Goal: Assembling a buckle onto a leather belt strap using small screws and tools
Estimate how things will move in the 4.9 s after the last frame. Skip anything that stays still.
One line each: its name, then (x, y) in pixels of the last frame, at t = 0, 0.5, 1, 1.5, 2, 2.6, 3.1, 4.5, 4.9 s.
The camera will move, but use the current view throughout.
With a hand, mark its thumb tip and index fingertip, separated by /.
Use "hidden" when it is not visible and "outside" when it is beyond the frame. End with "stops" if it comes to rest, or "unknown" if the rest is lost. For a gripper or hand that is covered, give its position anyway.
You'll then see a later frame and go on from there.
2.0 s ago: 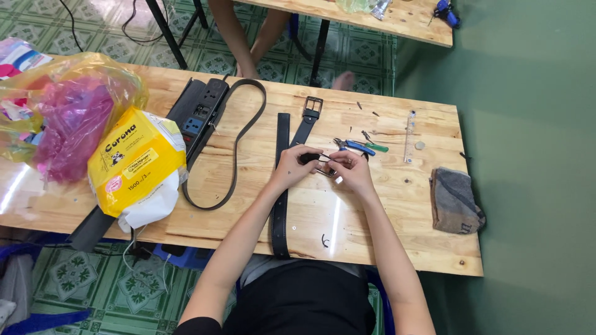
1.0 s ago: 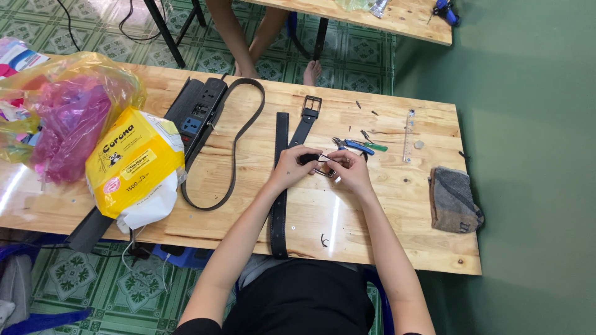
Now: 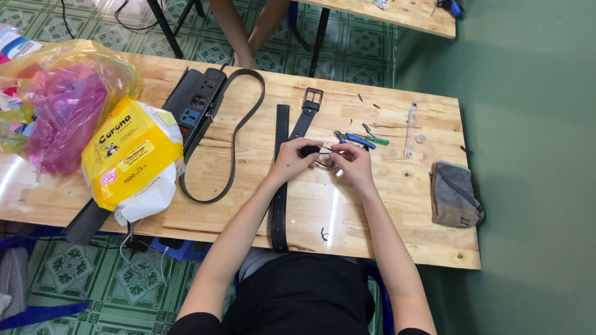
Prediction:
metal belt buckle with black clamp: (320, 155) (320, 156) (322, 155) (324, 151) (323, 148) (324, 150) (326, 152) (340, 149) (336, 152)
right hand: (329, 157)/(331, 147) (328, 158)/(332, 148) (333, 155)/(340, 144) (334, 153)/(339, 143) (337, 149)/(344, 140) (334, 150)/(341, 143) (335, 150)/(344, 135) (353, 142)/(356, 138) (347, 143)/(350, 142)

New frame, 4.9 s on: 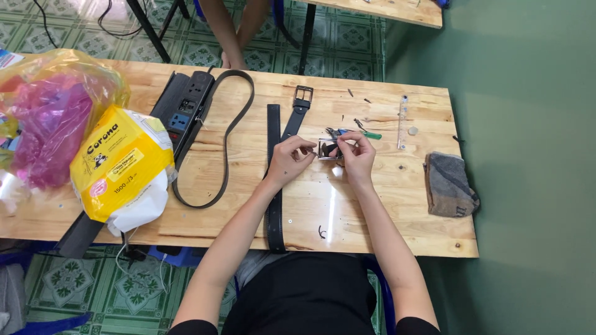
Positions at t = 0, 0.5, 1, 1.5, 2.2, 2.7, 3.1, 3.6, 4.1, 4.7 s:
left hand: (312, 153)/(316, 145) (309, 149)/(312, 146) (312, 153)/(316, 144) (304, 154)/(317, 147) (312, 155)/(316, 148) (309, 149)/(311, 148) (313, 151)/(315, 148) (315, 152)/(316, 149) (311, 149)/(310, 150) (307, 158)/(316, 158)
right hand: (340, 139)/(342, 138) (334, 143)/(336, 139) (337, 141)/(341, 135) (336, 141)/(339, 136) (333, 143)/(333, 138) (307, 170)/(312, 144) (317, 153)/(327, 135) (321, 152)/(324, 140) (324, 152)/(324, 136) (361, 138)/(363, 128)

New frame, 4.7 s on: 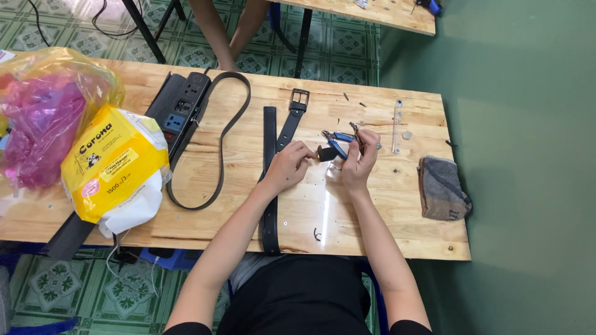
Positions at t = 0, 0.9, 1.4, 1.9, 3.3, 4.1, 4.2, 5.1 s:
metal belt buckle with black clamp: (329, 154) (328, 154) (324, 153) (317, 152) (314, 148) (313, 153) (315, 151) (324, 151)
left hand: (303, 160)/(312, 160) (307, 159)/(312, 160) (315, 158)/(317, 147) (312, 151)/(308, 151) (307, 146)/(306, 135) (308, 147)/(301, 128) (308, 147)/(300, 128) (316, 156)/(311, 136)
right hand: (357, 140)/(359, 130) (341, 148)/(335, 143) (331, 153)/(325, 149) (320, 156)/(320, 148) (318, 156)/(320, 147) (315, 160)/(315, 152) (318, 158)/(316, 152) (324, 150)/(322, 146)

